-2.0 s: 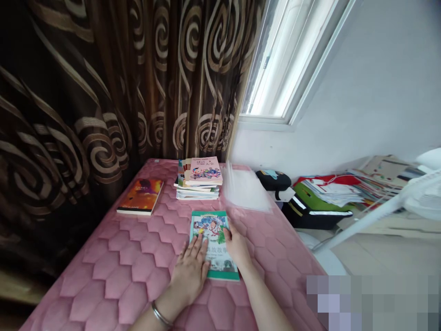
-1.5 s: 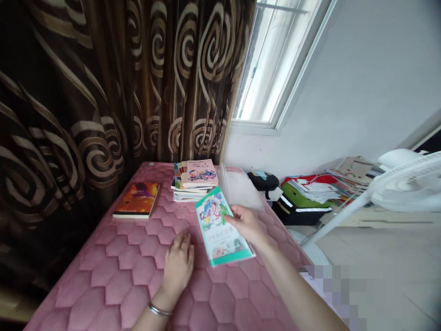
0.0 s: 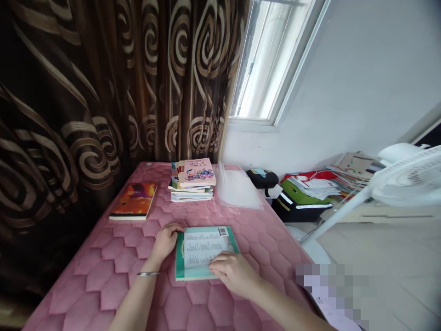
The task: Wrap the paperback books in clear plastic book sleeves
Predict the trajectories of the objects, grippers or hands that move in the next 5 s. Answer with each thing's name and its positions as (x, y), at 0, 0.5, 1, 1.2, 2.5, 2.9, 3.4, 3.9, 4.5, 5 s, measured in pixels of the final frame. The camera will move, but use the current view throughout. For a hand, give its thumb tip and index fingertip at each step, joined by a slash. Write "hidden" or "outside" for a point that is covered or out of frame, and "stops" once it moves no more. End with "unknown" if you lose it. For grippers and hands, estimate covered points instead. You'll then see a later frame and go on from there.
clear plastic book sleeve: (205, 246) (200, 214) (200, 208) (199, 209) (207, 217) (207, 217) (207, 217) (207, 217) (203, 208) (206, 212)
left hand: (174, 233)/(185, 232) (174, 229)/(177, 222) (179, 233)/(181, 228) (179, 233)/(183, 229) (192, 278)/(201, 253) (186, 275)/(197, 258) (189, 276)/(198, 268) (187, 245)/(188, 242) (177, 211)/(177, 221) (187, 200)/(185, 204)
right hand: (213, 268)/(207, 275) (210, 200)/(208, 204) (203, 189)/(202, 192) (203, 192)/(200, 191) (230, 274)/(219, 263) (231, 275)/(220, 264) (231, 273)/(220, 264) (230, 249)/(226, 253) (192, 236)/(190, 223) (193, 239)/(191, 227)

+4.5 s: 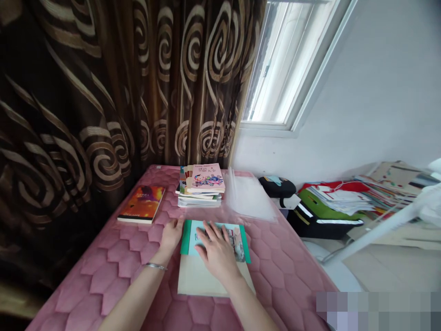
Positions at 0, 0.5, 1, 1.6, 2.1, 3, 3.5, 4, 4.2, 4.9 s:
left hand: (183, 216)/(182, 227) (193, 206)/(192, 209) (189, 221)/(188, 212) (194, 229)/(186, 210) (195, 228)/(187, 210) (195, 227)/(186, 211) (194, 225)/(186, 212) (193, 227)/(187, 215) stops
right hand: (197, 245)/(195, 231) (198, 249)/(196, 235) (199, 249)/(196, 234) (220, 234)/(218, 226) (230, 228)/(236, 216) (230, 228)/(235, 218) (231, 228)/(234, 220) (231, 228)/(230, 227) stops

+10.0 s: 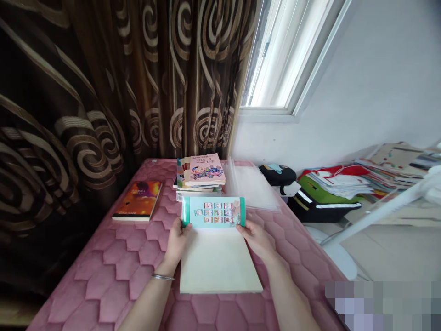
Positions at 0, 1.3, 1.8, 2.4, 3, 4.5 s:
green paperback book: (217, 244) (216, 243) (216, 242) (217, 243) (217, 245) (218, 273)
clear plastic book sleeve: (213, 207) (212, 207) (212, 207) (213, 209) (213, 211) (212, 225)
left hand: (192, 224)/(188, 220) (193, 223)/(191, 223) (193, 223)/(189, 227) (190, 223)/(184, 220) (217, 298)/(219, 278) (184, 239)/(182, 246)
right hand: (234, 226)/(231, 223) (234, 224)/(231, 223) (233, 225)/(231, 222) (235, 225)/(232, 221) (234, 224)/(233, 222) (236, 242)/(233, 238)

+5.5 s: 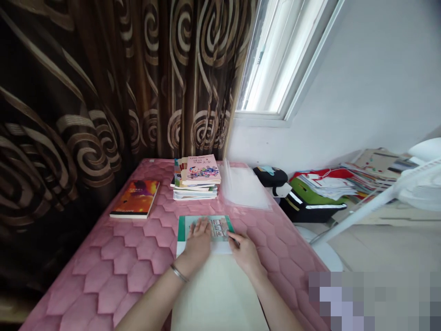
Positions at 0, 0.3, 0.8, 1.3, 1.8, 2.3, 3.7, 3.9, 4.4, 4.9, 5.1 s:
left hand: (203, 236)/(209, 224) (208, 234)/(205, 220) (207, 237)/(206, 221) (188, 231)/(182, 218) (212, 233)/(205, 218) (206, 239)/(205, 221) (211, 232)/(204, 216) (207, 234)/(204, 218) (208, 232)/(204, 217) (205, 230)/(197, 215) (187, 227)/(179, 216)
right hand: (231, 238)/(224, 232) (237, 238)/(228, 230) (199, 228)/(201, 217) (215, 227)/(222, 216) (216, 228)/(222, 216) (194, 227)/(197, 215) (213, 228)/(219, 217) (201, 229)/(207, 219) (208, 228)/(212, 218) (217, 226)/(223, 217) (217, 227)/(222, 217)

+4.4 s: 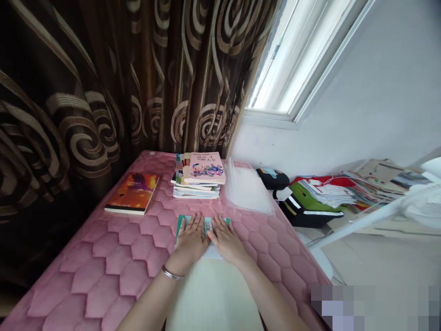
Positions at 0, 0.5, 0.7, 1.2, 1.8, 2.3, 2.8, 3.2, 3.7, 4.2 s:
left hand: (208, 234)/(203, 217) (205, 232)/(196, 214) (186, 227)/(178, 215) (214, 234)/(207, 217) (212, 239)/(209, 218) (193, 233)/(180, 214) (209, 261)/(200, 239) (208, 263)/(203, 246) stops
right hand: (208, 230)/(212, 219) (217, 229)/(223, 218) (217, 229)/(223, 219) (216, 229)/(222, 218) (200, 228)/(202, 218) (216, 230)/(221, 219) (214, 231)/(219, 218) (178, 237)/(186, 226) (175, 215)/(187, 215) (175, 242)/(184, 224)

